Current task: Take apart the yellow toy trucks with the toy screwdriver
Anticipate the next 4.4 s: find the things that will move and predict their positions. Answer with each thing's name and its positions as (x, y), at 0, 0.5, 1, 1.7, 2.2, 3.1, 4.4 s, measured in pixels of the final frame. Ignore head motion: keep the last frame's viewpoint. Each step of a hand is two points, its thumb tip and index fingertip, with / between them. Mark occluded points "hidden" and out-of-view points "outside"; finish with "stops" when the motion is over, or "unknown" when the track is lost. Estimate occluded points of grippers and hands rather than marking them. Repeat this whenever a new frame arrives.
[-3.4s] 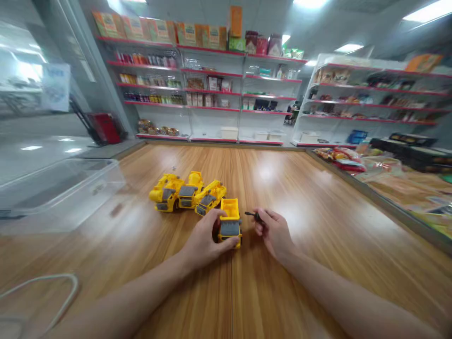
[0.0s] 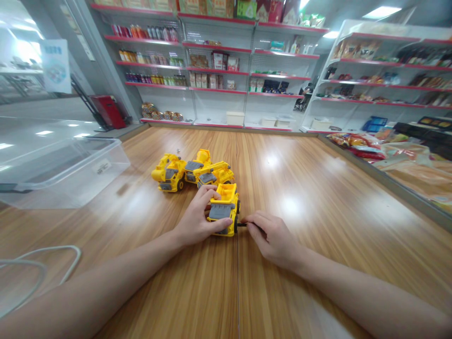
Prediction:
right hand: (250, 227)/(242, 226) (246, 231)/(247, 237) (246, 229)/(251, 238) (247, 231)/(247, 234) (247, 232)/(245, 233) (247, 232)/(248, 237) (243, 230)/(243, 228)

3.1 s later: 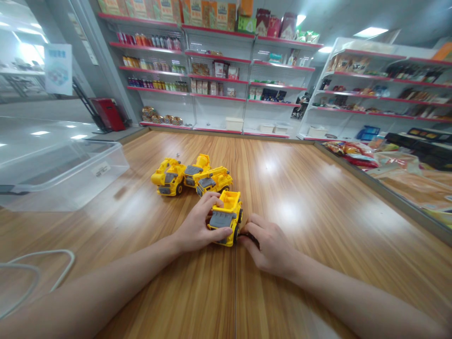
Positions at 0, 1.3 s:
right hand: (245, 237)/(246, 242) (242, 235)/(241, 233)

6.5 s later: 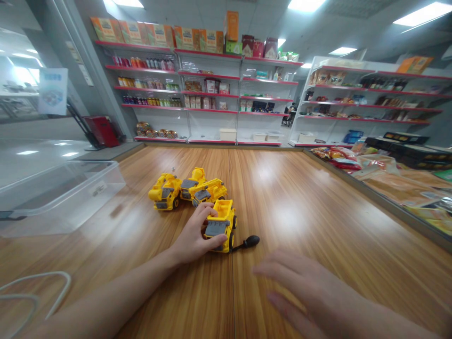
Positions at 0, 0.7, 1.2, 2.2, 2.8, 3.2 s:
black toy screwdriver: (247, 244) (240, 229) (239, 230) (237, 228) (252, 227) (250, 222)
black toy wheel with yellow hub: (231, 242) (224, 234) (228, 235) (232, 252) (241, 232) (241, 229)
left hand: (225, 235)/(219, 220) (218, 220)/(214, 209) (221, 222)/(215, 209) stops
right hand: (274, 290)/(261, 277) (240, 235)/(236, 232) (232, 244)/(232, 230) (236, 253)/(228, 251) (246, 229)/(243, 231) (245, 225)/(241, 222)

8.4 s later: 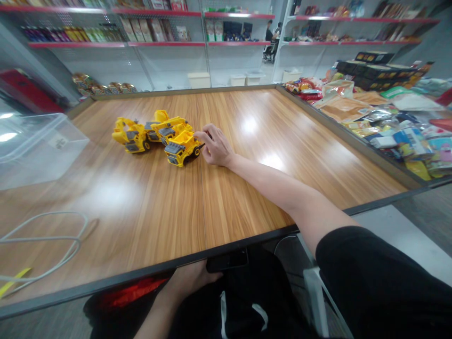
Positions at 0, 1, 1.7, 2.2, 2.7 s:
left hand: (218, 271)/(218, 243) (205, 285)/(199, 254) (210, 259)/(202, 245) (221, 253)/(210, 241) (219, 257)/(207, 241)

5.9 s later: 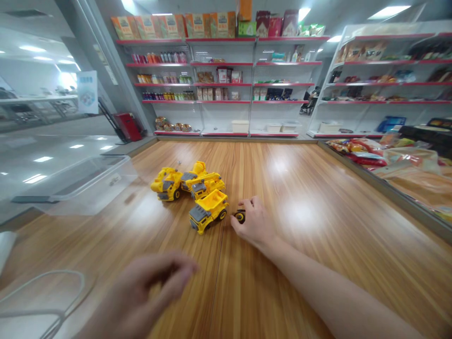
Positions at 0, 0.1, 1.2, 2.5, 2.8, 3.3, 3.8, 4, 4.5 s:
yellow toy dump truck: (208, 211) (208, 211) (210, 220) (194, 225) (195, 226) stops
black toy screwdriver: hidden hidden (235, 217) (237, 218) (230, 227) stops
black toy wheel with yellow hub: (240, 217) (239, 220) (223, 237) stops
right hand: (236, 216)/(240, 207) (235, 220)/(239, 214) (233, 222)/(225, 209) (234, 218)/(232, 218) (224, 229)/(222, 228) (225, 226)/(225, 232) (224, 229)/(224, 228) stops

